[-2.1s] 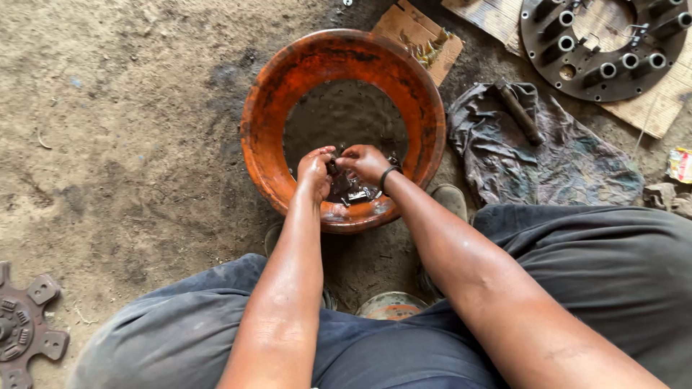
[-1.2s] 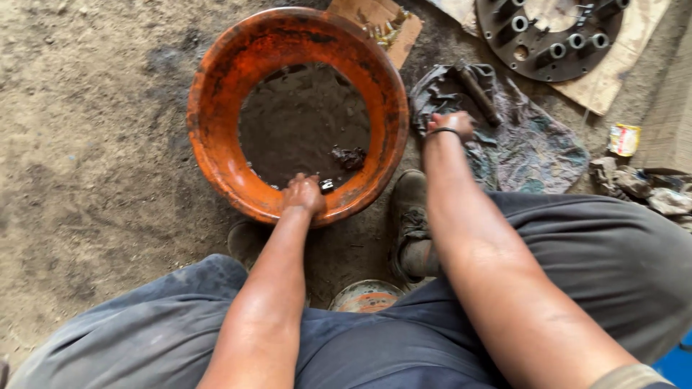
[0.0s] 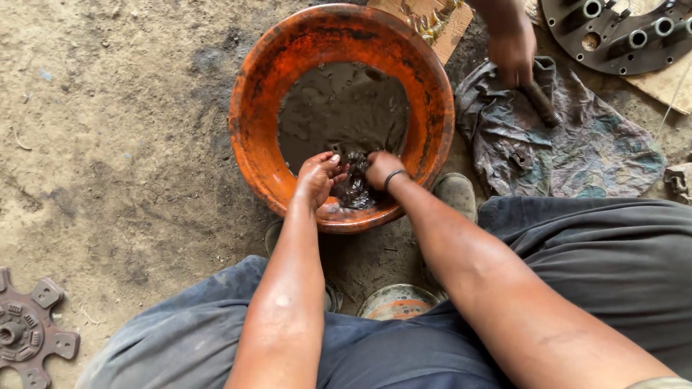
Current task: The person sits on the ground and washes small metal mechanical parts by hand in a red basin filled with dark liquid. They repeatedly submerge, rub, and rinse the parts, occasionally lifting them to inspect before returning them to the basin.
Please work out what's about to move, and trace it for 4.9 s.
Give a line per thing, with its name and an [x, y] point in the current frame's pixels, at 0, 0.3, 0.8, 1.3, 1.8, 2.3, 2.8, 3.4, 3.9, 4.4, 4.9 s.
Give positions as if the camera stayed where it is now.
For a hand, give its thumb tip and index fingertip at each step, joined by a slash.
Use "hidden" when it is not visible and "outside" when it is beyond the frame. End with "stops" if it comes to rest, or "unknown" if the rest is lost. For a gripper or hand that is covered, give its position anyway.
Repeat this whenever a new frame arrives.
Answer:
small dark scrubbing rag: [358, 169] [364, 170] [370, 167] [394, 133] [389, 148] [337, 157] [358, 144] [354, 147] [360, 145] [367, 139] [369, 146]
left hand: [337, 158]/[339, 154] [331, 161]/[336, 154] [315, 161]/[335, 164] [318, 162]/[333, 163] [324, 160]/[334, 163] [331, 147]/[343, 145] [348, 132]/[355, 138] [346, 128]/[351, 130] [356, 140]/[359, 144] [364, 135]/[368, 141] [359, 138]/[361, 142]
right hand: [371, 168]/[369, 164] [364, 161]/[360, 154] [377, 175]/[380, 164] [394, 156]/[393, 150] [390, 173]/[385, 161] [345, 155]/[346, 145] [363, 133]/[366, 130] [359, 130]/[365, 131] [367, 130]/[374, 131] [369, 124]/[377, 130] [368, 138]/[372, 138]

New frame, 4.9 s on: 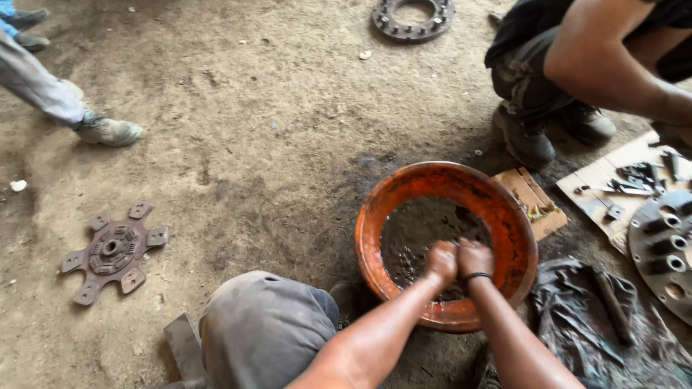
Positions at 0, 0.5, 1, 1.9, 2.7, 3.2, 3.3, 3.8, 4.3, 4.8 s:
small metal block with hole: hidden hidden hidden hidden [444, 215] [428, 217] hidden hidden hidden hidden
small dark scrubbing rag: [456, 247] hidden hidden [442, 244] [441, 268] [444, 248] [442, 237] [451, 232] [445, 232] [426, 233]
left hand: [448, 240]/[449, 245] [433, 229]/[437, 233] [427, 228]/[432, 233] [437, 235]/[442, 244] [440, 199]/[453, 208] [424, 201]/[437, 213] [425, 207]/[431, 216] [446, 225]/[450, 232] [439, 225]/[442, 233] [423, 221]/[428, 227]
right hand: [456, 244]/[457, 247] [432, 237]/[432, 237] [435, 229]/[434, 237] [452, 233]/[450, 244] [448, 273]/[449, 272] [447, 249]/[445, 249] [445, 233]/[444, 236] [460, 216]/[464, 223] [448, 227]/[453, 229] [428, 233]/[430, 234]

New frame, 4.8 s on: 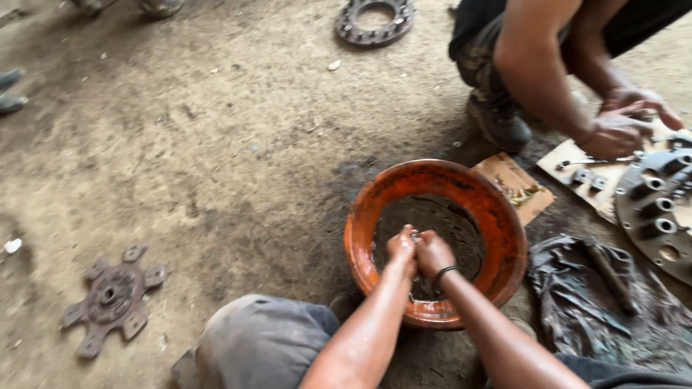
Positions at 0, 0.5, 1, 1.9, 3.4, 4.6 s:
small dark scrubbing rag: [416, 237] [435, 237] [437, 242] [413, 232] [425, 261] [434, 250]
left hand: [412, 224]/[418, 230] [431, 225]/[435, 227] [437, 223]/[443, 220] [406, 218]/[418, 223] [403, 248]/[402, 254] [424, 242]/[424, 248]
right hand: [418, 237]/[421, 237] [437, 221]/[439, 228] [446, 213]/[450, 217] [413, 228]/[415, 230] [429, 260]/[433, 268] [436, 237]/[435, 248]

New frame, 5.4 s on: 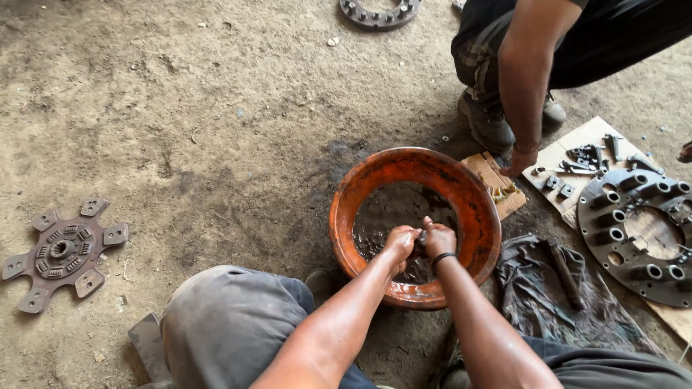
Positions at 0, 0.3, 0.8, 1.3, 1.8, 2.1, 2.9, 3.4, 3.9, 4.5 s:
small dark scrubbing rag: [421, 240] [424, 234] [429, 245] [422, 229] [417, 223] [421, 230] [434, 248] [454, 242] [428, 228] [400, 223]
left hand: [418, 231]/[420, 236] [420, 225]/[419, 232] [428, 233]/[430, 233] [418, 221]/[420, 225] [415, 218]/[413, 223] [405, 216]/[406, 222] [407, 218]/[414, 223] [401, 218]/[413, 223] [390, 218]/[397, 219] [389, 220]/[401, 220]
right hand: [428, 220]/[426, 230] [430, 222]/[431, 231] [434, 228]/[425, 233] [428, 218]/[426, 232] [423, 218]/[418, 232] [415, 224]/[411, 238] [440, 251]/[444, 239] [439, 257]/[442, 251] [435, 225]/[433, 223] [389, 227]/[394, 216]

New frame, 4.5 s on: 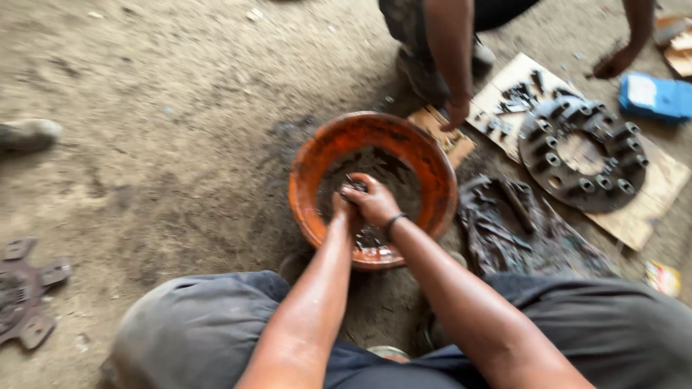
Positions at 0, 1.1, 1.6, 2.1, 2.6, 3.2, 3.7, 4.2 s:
small metal block with hole: hidden hidden hidden [397, 187] [445, 200] [500, 215] hidden hidden
small dark scrubbing rag: [358, 186] [368, 189] [381, 216] [390, 211] [390, 211] [379, 215] [378, 211] [376, 222]
left hand: [347, 186]/[359, 183] [378, 208]/[381, 206] [368, 210]/[359, 211] [371, 209]/[362, 205] [364, 220]/[366, 207] [353, 223]/[350, 203] [355, 226]/[347, 215] [346, 210]/[352, 211]
right hand: [348, 192]/[350, 181] [366, 171]/[369, 182] [389, 211]/[397, 198] [394, 184]/[397, 192] [498, 189]/[511, 196] [386, 218]/[385, 212] [384, 218]/[381, 211] [381, 235]/[383, 225]

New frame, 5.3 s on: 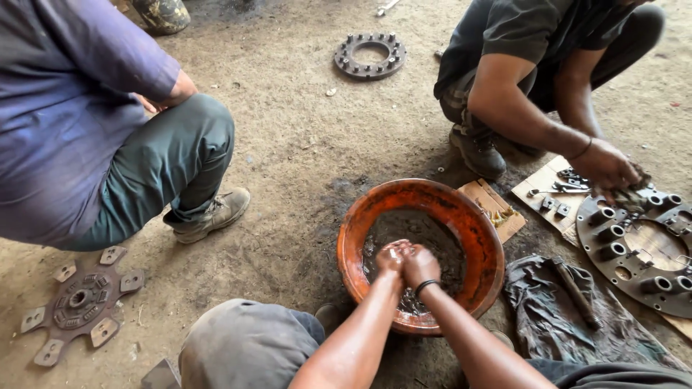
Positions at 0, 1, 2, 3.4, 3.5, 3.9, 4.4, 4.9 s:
small metal block with hole: hidden [435, 257] hidden hidden hidden [416, 240] [395, 260] [406, 271]
small dark scrubbing rag: hidden [452, 240] [421, 242] [419, 241] [411, 226] [449, 235] hidden hidden
left hand: [406, 244]/[407, 237] [433, 243]/[436, 248] [415, 235]/[417, 236] [402, 231]/[410, 233] [397, 230]/[403, 233] [413, 228]/[421, 231] [394, 246]/[398, 253] [415, 252]/[410, 264]
right hand: [404, 244]/[409, 250] [465, 215]/[464, 227] [425, 224]/[427, 233] [426, 215]/[427, 223] [409, 224]/[409, 227] [440, 233]/[447, 243] [421, 266]/[429, 271] [422, 250]/[429, 259]

